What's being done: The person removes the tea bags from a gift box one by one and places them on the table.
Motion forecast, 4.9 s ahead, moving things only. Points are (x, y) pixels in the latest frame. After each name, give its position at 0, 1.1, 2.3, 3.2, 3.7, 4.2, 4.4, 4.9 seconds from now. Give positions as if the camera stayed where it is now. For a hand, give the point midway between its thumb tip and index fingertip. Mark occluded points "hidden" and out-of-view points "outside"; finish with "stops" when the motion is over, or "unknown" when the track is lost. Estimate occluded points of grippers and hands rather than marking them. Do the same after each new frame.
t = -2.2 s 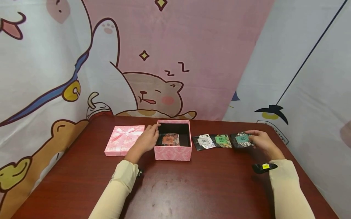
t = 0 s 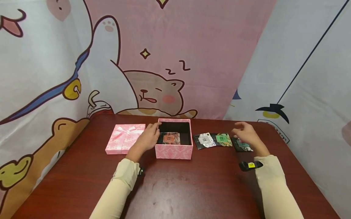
orange-label tea bag: (169, 139) (169, 139) (169, 139) (169, 139) (168, 138) (166, 134) (166, 134) (169, 131)
right hand: (238, 127) (207, 119) (176, 125) (173, 130) (172, 128) (168, 134) (169, 134) (174, 127)

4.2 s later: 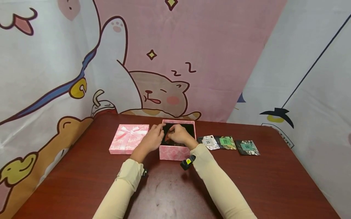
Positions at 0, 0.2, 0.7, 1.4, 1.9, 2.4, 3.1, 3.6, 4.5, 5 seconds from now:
orange-label tea bag: (170, 136) (170, 135) (173, 132) (192, 127) (210, 131) (214, 147) (211, 162) (211, 164) stops
right hand: (172, 135) (174, 135) (178, 129) (201, 124) (221, 130) (225, 144) (221, 159) (221, 159) (228, 155) (221, 142)

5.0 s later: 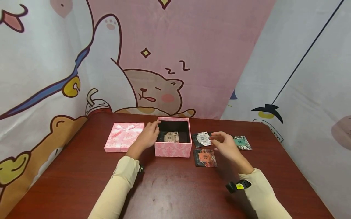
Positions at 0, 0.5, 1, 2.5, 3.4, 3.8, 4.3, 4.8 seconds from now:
beige-label tea bag: (168, 137) (168, 137) (168, 137) (168, 137) (167, 136) (166, 134) (167, 131) (172, 130)
right hand: (215, 138) (198, 127) (181, 123) (174, 129) (171, 127) (171, 131) (174, 128) (180, 126)

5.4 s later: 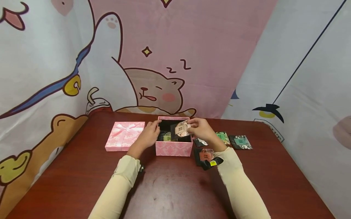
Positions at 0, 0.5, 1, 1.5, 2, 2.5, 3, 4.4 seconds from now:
beige-label tea bag: (180, 130) (194, 131) (206, 136) (220, 142) (228, 151) (231, 155) stops
right hand: (191, 127) (205, 128) (219, 133) (231, 139) (240, 148) (241, 153) (242, 152) (235, 145)

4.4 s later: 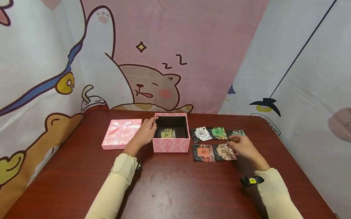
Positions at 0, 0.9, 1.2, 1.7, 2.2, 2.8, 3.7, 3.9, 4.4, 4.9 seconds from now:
yellow-label tea bag: (166, 134) (166, 134) (166, 134) (166, 134) (166, 134) (166, 134) (166, 134) (165, 133) (166, 130) (175, 123)
right hand: (232, 141) (201, 119) (193, 117) (179, 119) (173, 121) (172, 123) (172, 124) (170, 127) (171, 126) (182, 120)

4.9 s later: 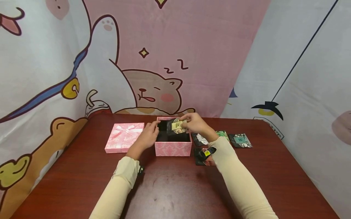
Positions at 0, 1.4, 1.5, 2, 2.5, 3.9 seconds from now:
yellow-label tea bag: (177, 127) (224, 136) (228, 138) (243, 151) (248, 156) (246, 157)
right hand: (183, 124) (234, 132) (238, 134) (253, 146) (258, 151) (246, 144)

